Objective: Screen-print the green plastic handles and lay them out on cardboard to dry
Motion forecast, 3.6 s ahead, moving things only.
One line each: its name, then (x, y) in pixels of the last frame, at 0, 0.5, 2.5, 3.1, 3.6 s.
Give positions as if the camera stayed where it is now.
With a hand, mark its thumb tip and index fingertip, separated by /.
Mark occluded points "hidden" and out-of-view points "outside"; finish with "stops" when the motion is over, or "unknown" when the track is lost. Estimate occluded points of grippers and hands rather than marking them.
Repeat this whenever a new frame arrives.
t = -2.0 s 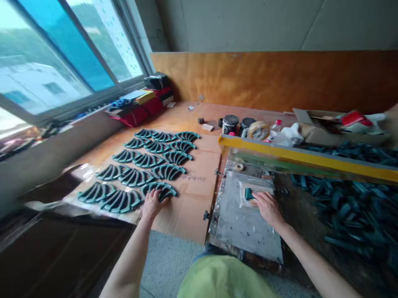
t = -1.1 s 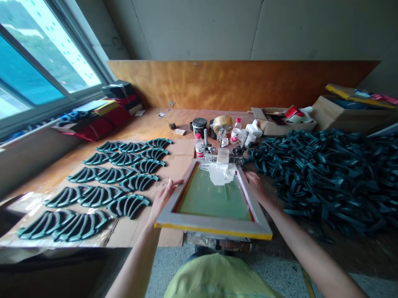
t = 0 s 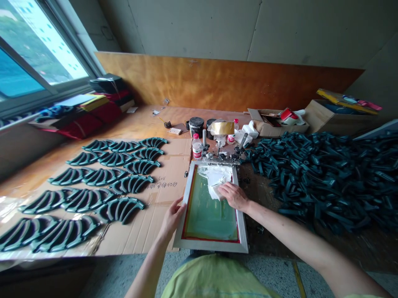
screen-printing frame with yellow tape: (212, 209) (215, 206) (218, 196) (213, 207) (212, 208)
small squeegee: (217, 190) (219, 160) (220, 156) (219, 177) (218, 190)
left hand: (186, 203)/(185, 199) (179, 191)/(183, 189) (166, 181)/(177, 183) (184, 207)/(182, 200) (184, 208)/(183, 202)
right hand: (225, 189)/(219, 191) (228, 159)/(226, 148) (241, 179)/(236, 176) (225, 180)/(221, 180) (226, 190)/(220, 191)

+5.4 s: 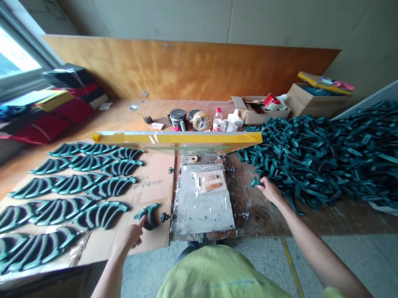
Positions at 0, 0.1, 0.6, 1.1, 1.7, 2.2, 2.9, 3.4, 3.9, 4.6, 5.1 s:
screen-printing frame with yellow tape: (187, 143) (187, 143) (187, 143) (197, 200) (197, 198) (192, 201) (188, 142) stops
small squeegee: hidden hidden hidden (202, 156) (202, 178) (204, 152) hidden hidden hidden hidden hidden
green plastic handle: (257, 182) (239, 177) (204, 180) hidden hidden hidden (201, 181) (126, 234) (133, 227) hidden hidden
left hand: (149, 212)/(143, 228) (148, 199)/(146, 210) (131, 153)/(147, 157) (166, 206)/(162, 197) (167, 207)/(167, 200) (155, 199)/(161, 194) (180, 184)/(187, 186) (130, 231)/(138, 236) (131, 228)/(135, 239) (123, 174)/(130, 168) (110, 144)/(132, 151)
right hand: (257, 187)/(257, 184) (240, 181)/(240, 178) (210, 185)/(205, 182) (206, 162)/(203, 155) (210, 177)/(205, 180) (206, 155)/(203, 141) (206, 190)/(205, 188) (275, 197)/(267, 195) (254, 186)/(250, 187) (201, 156)/(203, 158) (201, 155)/(203, 158)

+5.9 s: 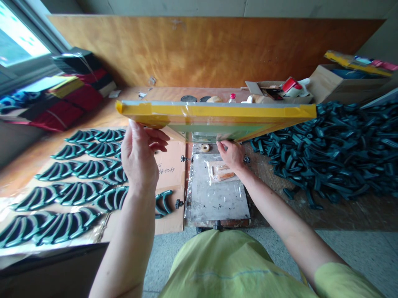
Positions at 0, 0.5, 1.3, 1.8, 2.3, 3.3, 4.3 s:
screen-printing frame with yellow tape: (215, 122) (214, 121) (213, 121) (209, 122) (211, 142) (214, 174) (212, 187)
small squeegee: hidden hidden hidden hidden hidden (220, 135) (217, 167)
right hand: (218, 142)/(219, 146) (219, 145)/(219, 148) (218, 143)/(218, 146) (237, 155)/(235, 158) (295, 193)/(287, 193) (241, 154)/(236, 150) (224, 167)/(219, 170)

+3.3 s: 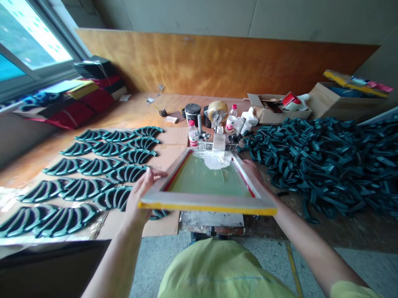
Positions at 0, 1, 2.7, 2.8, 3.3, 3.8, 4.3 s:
screen-printing frame with yellow tape: (210, 179) (209, 192) (219, 135) (219, 135) (219, 135) (209, 186) (208, 192)
small squeegee: (219, 142) (215, 173) hidden hidden hidden (218, 145) (216, 168)
green plastic handle: hidden hidden (134, 228) (137, 224) (136, 221) (135, 218) (135, 218)
green plastic handle: hidden hidden (274, 197) (270, 189) (215, 176) hidden hidden
left hand: (153, 170)/(165, 174) (180, 200)/(178, 195) (138, 223)/(148, 235) (143, 220)/(149, 233) (159, 163)/(161, 166) (163, 171)/(174, 173) (180, 194)/(178, 187)
right hand: (239, 162)/(234, 158) (221, 174)/(217, 176) (280, 194)/(274, 193) (275, 192)/(271, 190) (221, 179)/(216, 178) (238, 159)/(234, 156) (220, 170)/(218, 171)

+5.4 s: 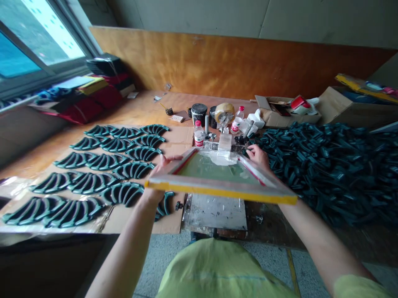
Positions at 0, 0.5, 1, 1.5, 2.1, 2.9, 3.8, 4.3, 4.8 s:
screen-printing frame with yellow tape: (218, 174) (232, 136) stops
green plastic handle: (158, 204) (158, 204) (158, 204) (158, 204) (158, 204) (158, 204) (157, 202) (156, 195) (184, 205)
green plastic handle: (149, 208) (149, 208) (149, 208) (149, 208) (149, 208) (149, 208) (148, 203) (150, 198) (170, 201)
green plastic handle: hidden (220, 177) (131, 224) (133, 226) (134, 224) (134, 219) stops
green plastic handle: hidden hidden (279, 184) (282, 184) (222, 177) (218, 178) stops
left hand: (164, 157)/(180, 158) (206, 183)/(210, 187) (136, 222)/(143, 224) (139, 221)/(144, 234) (169, 206)/(155, 209) (167, 205)/(157, 206) (163, 204)/(160, 207) (160, 200)/(160, 206) (184, 215)/(180, 218)
right hand: (246, 151)/(246, 149) (224, 185)/(224, 183) (283, 185)/(277, 186) (279, 183)/(278, 176) (224, 181)/(220, 178) stops

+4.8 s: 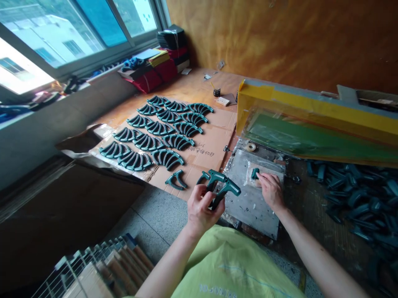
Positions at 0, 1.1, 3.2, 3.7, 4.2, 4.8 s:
screen-printing frame with yellow tape: (314, 128) (314, 128) hidden (335, 145) stops
green plastic handle: (201, 178) (201, 178) hidden hidden (198, 160) (199, 150)
green plastic handle: (225, 190) (214, 162) stops
green plastic handle: (213, 180) (208, 161) stops
white tissue: hidden hidden hidden (315, 135) (327, 187) (239, 170)
left hand: (221, 198)/(216, 199) (198, 169)/(196, 168) unknown
right hand: (261, 180)/(255, 173) (262, 181)/(256, 173) (273, 127)/(272, 127) (308, 135)/(311, 137) (328, 190)/(330, 188) (242, 166)/(242, 169)

